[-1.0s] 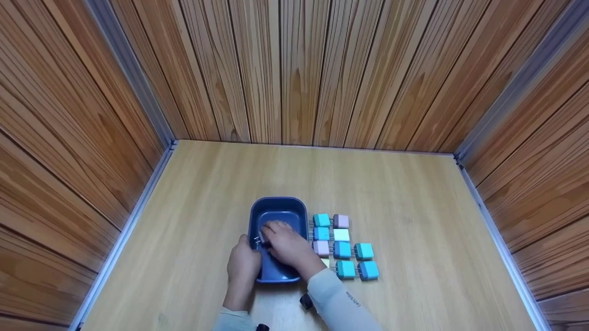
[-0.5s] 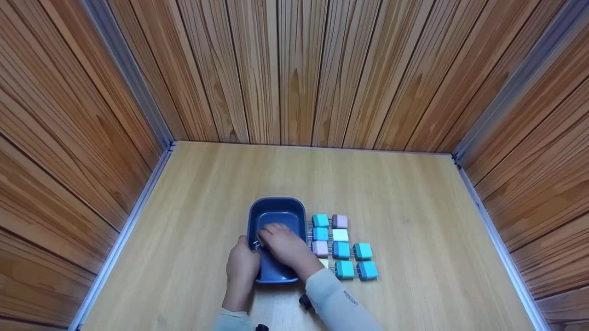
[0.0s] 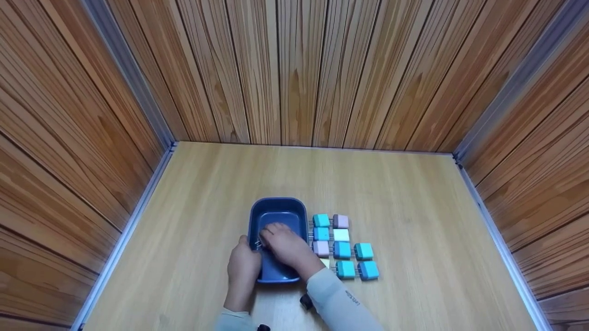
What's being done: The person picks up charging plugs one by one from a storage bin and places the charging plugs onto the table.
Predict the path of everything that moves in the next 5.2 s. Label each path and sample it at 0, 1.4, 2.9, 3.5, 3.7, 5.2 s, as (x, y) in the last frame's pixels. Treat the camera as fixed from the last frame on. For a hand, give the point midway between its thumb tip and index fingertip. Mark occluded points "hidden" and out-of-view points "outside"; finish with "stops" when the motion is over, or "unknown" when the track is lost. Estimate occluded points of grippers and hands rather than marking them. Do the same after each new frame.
pale pink charging plug: (263, 241) (272, 241) (301, 227) (314, 225) (319, 224) (350, 222)
right hand: (267, 238) (276, 240) (305, 227) (317, 224) (322, 224) (354, 220)

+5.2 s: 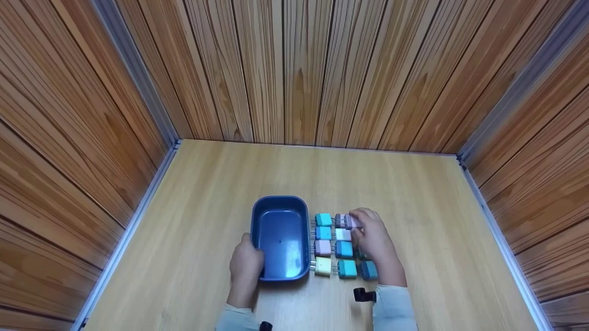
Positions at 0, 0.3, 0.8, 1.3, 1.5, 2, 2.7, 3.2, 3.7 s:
pale pink charging plug: (352, 222) (359, 222) (364, 225) (364, 229) (366, 230) (365, 232) stops
right hand: (356, 220) (361, 221) (367, 224) (368, 227) (369, 228) (368, 229) (366, 231) stops

